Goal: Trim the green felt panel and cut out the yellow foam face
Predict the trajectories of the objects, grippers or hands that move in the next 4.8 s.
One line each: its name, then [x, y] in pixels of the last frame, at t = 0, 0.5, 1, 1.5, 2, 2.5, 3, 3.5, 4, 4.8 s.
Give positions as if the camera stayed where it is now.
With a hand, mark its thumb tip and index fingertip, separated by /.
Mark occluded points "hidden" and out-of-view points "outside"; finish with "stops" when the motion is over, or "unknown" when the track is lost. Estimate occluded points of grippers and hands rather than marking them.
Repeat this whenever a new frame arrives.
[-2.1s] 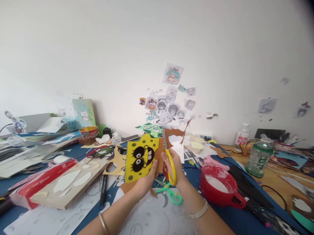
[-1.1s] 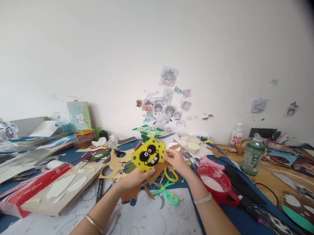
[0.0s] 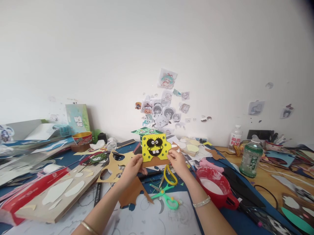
yellow SpongeBob face cutout: [156, 149] [155, 148] [155, 148] [155, 148] [156, 148] [155, 149] [156, 148] [154, 147] [154, 149] [147, 154]
right hand: [168, 155]/[167, 154] [168, 155]/[166, 153] [167, 155]/[167, 156] [167, 156]/[167, 156] [167, 155]/[167, 155] [166, 155]/[167, 154] [168, 154]/[168, 153] [167, 153]/[165, 151] [166, 154]/[165, 153] [160, 161]/[161, 160]

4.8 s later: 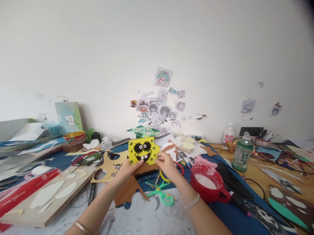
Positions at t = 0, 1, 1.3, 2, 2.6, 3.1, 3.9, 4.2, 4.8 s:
yellow SpongeBob face cutout: [143, 153] [125, 144] [125, 144] [125, 145] [117, 143] [104, 143] [104, 144] [102, 144] [99, 144]
tan sheet with cut-out holes: [109, 167] [109, 167] [109, 167] [109, 167] [109, 167] [109, 167] [114, 162] [115, 162] [132, 152]
left hand: [145, 158]/[144, 155] [128, 149]/[125, 150] [129, 150]/[126, 150] [129, 150]/[127, 151] [122, 148]/[119, 148] [111, 147]/[109, 147] [110, 148]/[108, 149] [109, 149]/[106, 149] [107, 147]/[103, 147]
right hand: [155, 159]/[157, 159] [156, 169]/[157, 169] [155, 170]/[156, 170] [151, 172]/[152, 168] [150, 171]/[151, 169] [140, 163]/[140, 160] [129, 162]/[123, 158] [131, 157]/[128, 155] [137, 147]/[135, 143]

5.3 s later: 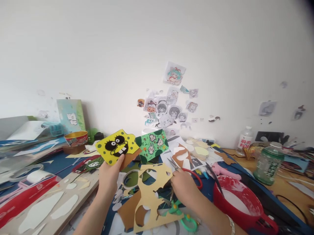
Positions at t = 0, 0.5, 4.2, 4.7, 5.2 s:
yellow SpongeBob face cutout: [117, 148] [150, 172] [155, 168] stops
tan sheet with cut-out holes: [153, 196] [170, 180] stops
white paper sheet with black printed squares: [179, 153] [179, 153] [179, 153] [188, 152] [192, 149]
brown and white paper offcut: [182, 157] [182, 157] [175, 138] [181, 145] [181, 145]
left hand: [123, 153]/[120, 155] [138, 168]/[132, 163] [176, 135]/[168, 127] [183, 168]/[169, 152] [179, 160]/[174, 152]
right hand: [173, 181]/[170, 186] [176, 189]/[175, 195] unknown

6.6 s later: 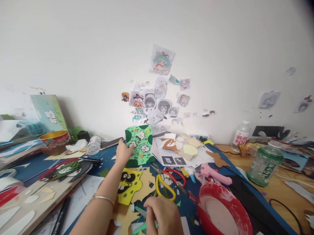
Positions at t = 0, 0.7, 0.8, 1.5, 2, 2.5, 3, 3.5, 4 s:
green panel with cartoon animals: [139, 145] [132, 136] [130, 138] [131, 144] stops
white paper sheet with black printed squares: [172, 154] [172, 154] [172, 154] [172, 154] [172, 154] [170, 153] [178, 151] [180, 151] [172, 161]
left hand: [133, 143]/[127, 139] [117, 131]/[120, 128] [116, 131]/[122, 129] [148, 159]/[146, 154] unknown
right hand: [153, 208]/[144, 209] [153, 207]/[144, 210] [153, 207]/[144, 210] [152, 209]/[143, 212] [151, 211]/[143, 214] [152, 210]/[142, 213] [149, 215]/[140, 215] [147, 217]/[140, 218] [150, 215]/[143, 215]

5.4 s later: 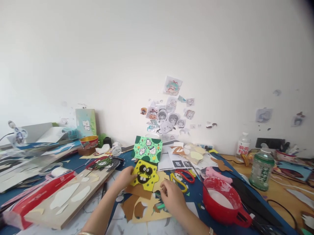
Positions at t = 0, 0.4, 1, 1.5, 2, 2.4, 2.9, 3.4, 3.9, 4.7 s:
yellow SpongeBob face cutout: [144, 176] [146, 176] [163, 162] [164, 162] [164, 161] [164, 161] [165, 161] [164, 161] [161, 161] [161, 159]
left hand: [138, 172]/[135, 173] [141, 176]/[139, 174] [153, 175]/[151, 164] [154, 170]/[152, 164] [152, 166]/[151, 162] [153, 167]/[151, 163] [153, 166]/[151, 165] [151, 164]/[150, 163] stops
right hand: [165, 190]/[161, 189] [161, 191]/[158, 186] [169, 169]/[170, 174] [170, 168]/[172, 173] [171, 171]/[172, 172] [170, 170]/[172, 171] [172, 171]/[174, 172] [171, 169]/[172, 169] [170, 170]/[167, 167] [171, 170]/[165, 167]

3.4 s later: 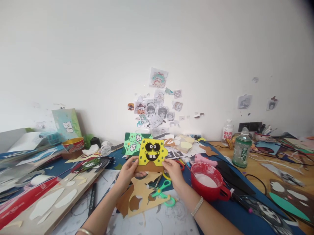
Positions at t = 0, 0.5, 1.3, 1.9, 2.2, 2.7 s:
right hand: [161, 161]/[162, 161] [160, 163]/[157, 160] [159, 162]/[155, 160] [160, 161]/[159, 161] [161, 160]/[161, 164] [162, 162]/[160, 159]

